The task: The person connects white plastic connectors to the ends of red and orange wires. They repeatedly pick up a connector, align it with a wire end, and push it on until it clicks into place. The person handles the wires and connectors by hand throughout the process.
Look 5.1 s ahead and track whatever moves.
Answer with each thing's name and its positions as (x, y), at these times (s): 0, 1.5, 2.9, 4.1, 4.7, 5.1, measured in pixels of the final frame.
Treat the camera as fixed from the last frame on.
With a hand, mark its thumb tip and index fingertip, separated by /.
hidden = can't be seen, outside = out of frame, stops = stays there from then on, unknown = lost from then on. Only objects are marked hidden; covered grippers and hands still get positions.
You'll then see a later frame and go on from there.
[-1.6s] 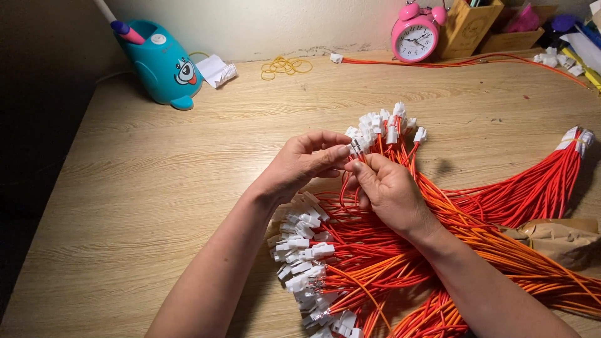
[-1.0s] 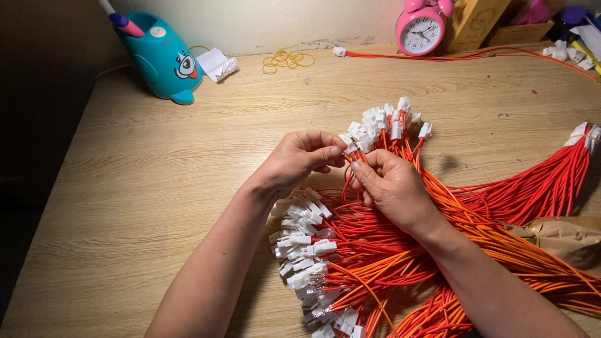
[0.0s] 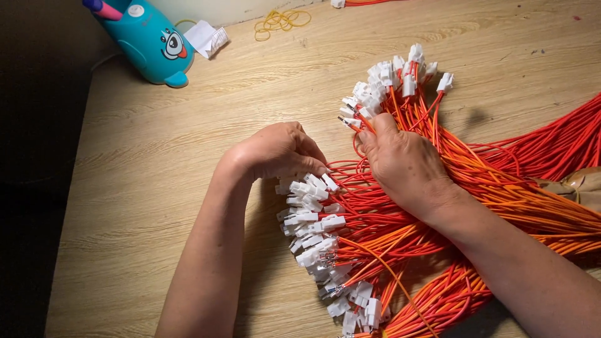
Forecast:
white connector on red wire: hidden hidden (322, 114) (341, 112) (349, 117) (350, 109)
orange wires with metal terminals: (362, 125) (362, 127) (362, 126) (367, 122) (371, 122) (347, 138)
left hand: (325, 176)/(324, 168) (335, 167)/(327, 164) (326, 107)/(327, 102) (343, 115)/(343, 100) (355, 119)/(353, 105) (356, 110)/(355, 92)
right hand: (365, 129)/(374, 133) (362, 132)/(370, 137) (362, 133)/(372, 136) (369, 128)/(371, 135) (366, 126)/(367, 137) (345, 142)/(335, 140)

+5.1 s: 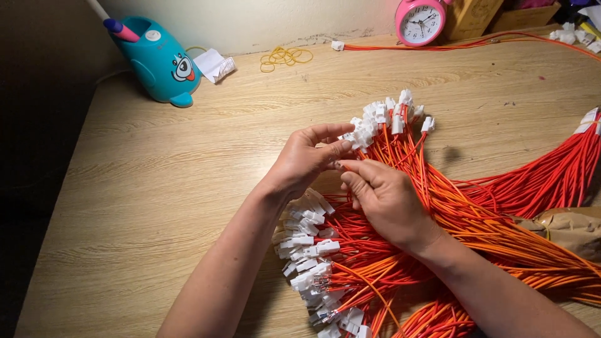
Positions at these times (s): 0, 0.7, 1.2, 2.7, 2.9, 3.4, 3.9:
orange wires with metal terminals: (346, 167) (347, 161) (343, 168) (352, 158) (352, 157) (348, 160) (349, 160)
left hand: (354, 142)/(352, 126) (347, 150)/(342, 150) (346, 164)/(346, 144) (342, 248)/(323, 248) (366, 308)/(346, 284) (323, 257)/(323, 255) (331, 193)/(326, 191)
right hand: (344, 171)/(334, 168) (352, 166)/(344, 161) (343, 173)/(343, 176) (360, 162)/(363, 172) (360, 164)/(365, 169) (357, 167)/(362, 175) (357, 165)/(362, 175)

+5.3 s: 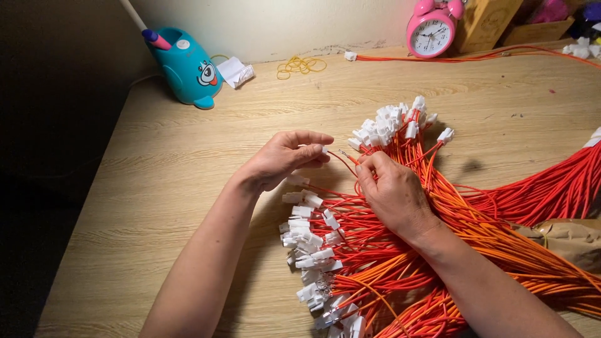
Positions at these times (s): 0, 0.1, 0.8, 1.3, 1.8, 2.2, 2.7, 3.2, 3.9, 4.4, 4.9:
white connector on red wire: (321, 150) (320, 150) (329, 146) (334, 147) (335, 146) (341, 144) (347, 147) (352, 145) stops
left hand: (322, 149)/(331, 141) (321, 150)/(328, 140) (329, 149)/(335, 134) (331, 142)/(337, 132) (336, 143)/(341, 129) (343, 145)/(344, 129) (349, 145)/(351, 131) (354, 146)/(354, 134) stops

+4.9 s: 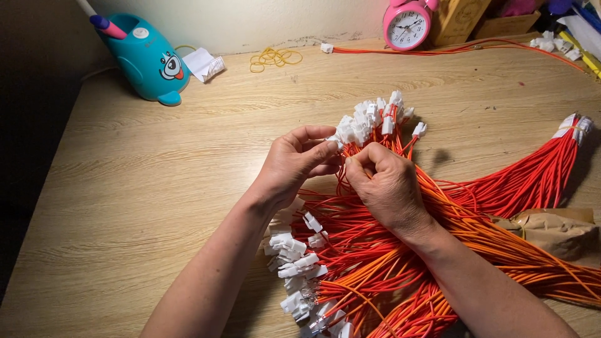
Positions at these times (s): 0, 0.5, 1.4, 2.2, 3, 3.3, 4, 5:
white connector on red wire: (334, 142) (335, 144) (334, 143) (343, 151) (333, 141) hidden hidden hidden
loose bunch of orange wires: (370, 276) (370, 276) (370, 276) (370, 276) (370, 276) (370, 276) (366, 282) (377, 243)
left hand: (338, 143)/(335, 133) (339, 147)/(336, 133) (331, 142)/(331, 134) (343, 151)/(343, 137) (321, 143)/(321, 116) (327, 174)/(322, 181) (328, 192)/(329, 190) (329, 291)/(338, 236)
right hand: (351, 161)/(352, 167) (351, 160)/(353, 167) (350, 163)/(354, 170) (353, 160)/(354, 168) (338, 179)/(325, 175) (358, 278)/(366, 274) (356, 305)/(358, 286) (370, 269)/(355, 254)

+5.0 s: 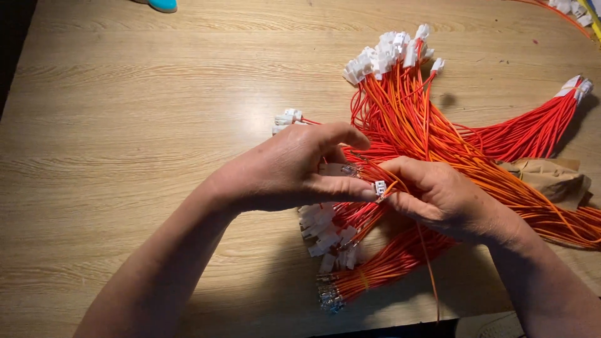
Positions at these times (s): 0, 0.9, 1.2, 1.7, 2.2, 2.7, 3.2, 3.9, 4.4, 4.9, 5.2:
loose bunch of orange wires: (387, 178) (384, 164) (416, 140) (452, 125) (435, 92) (410, 108) (434, 99) (403, 103) (445, 101) (449, 98) (403, 114)
left hand: (371, 199)/(370, 156) (351, 155)/(360, 153) (343, 156)/(347, 152) (335, 171)/(336, 164) (426, 175)/(402, 141) (393, 110)/(380, 114) (357, 197)/(354, 205) (386, 108)/(393, 106) (391, 228)/(361, 194) (386, 205)/(368, 212) (397, 133)/(395, 128)
right hand: (386, 196)/(372, 183) (375, 182)/(364, 162) (405, 150)/(393, 148) (461, 142)/(438, 145) (444, 98)/(426, 105) (405, 128)/(401, 113) (437, 110)/(420, 112) (396, 123)/(392, 115) (434, 115)/(422, 111) (445, 116)/(432, 105) (396, 135)/(401, 129)

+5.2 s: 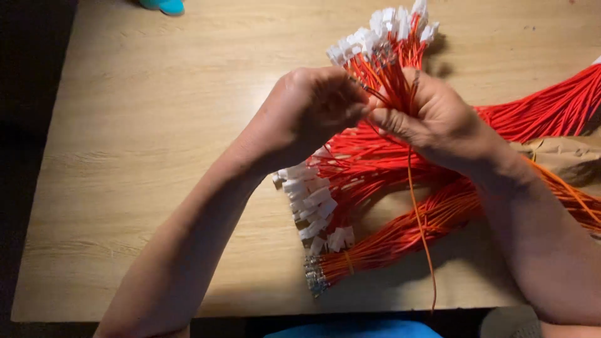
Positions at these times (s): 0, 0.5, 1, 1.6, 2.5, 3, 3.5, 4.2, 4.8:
white connector on red wire: hidden hidden hidden (292, 101) (303, 61) (317, 48) (320, 45) (330, 45) (338, 52)
loose bunch of orange wires: (398, 94) (371, 77) (364, 92) (371, 72) (360, 59) (365, 51) (366, 49) (369, 48) (371, 46)
left hand: (369, 113)/(367, 109) (323, 85)/(329, 72) (338, 67)/(343, 54) (300, 88)/(301, 73) (305, 56)/(310, 44) (315, 50)/(318, 40) (316, 43)/(321, 36) (327, 42)/(330, 32) (335, 51)/(339, 40)
right hand: (374, 116)/(377, 109) (349, 90)/(354, 95) (335, 103)/(336, 111) (355, 77)/(354, 88) (342, 63)/(344, 67) (344, 46)/(352, 67) (344, 54)/(347, 59) (350, 53)/(352, 64) (357, 50)/(355, 60)

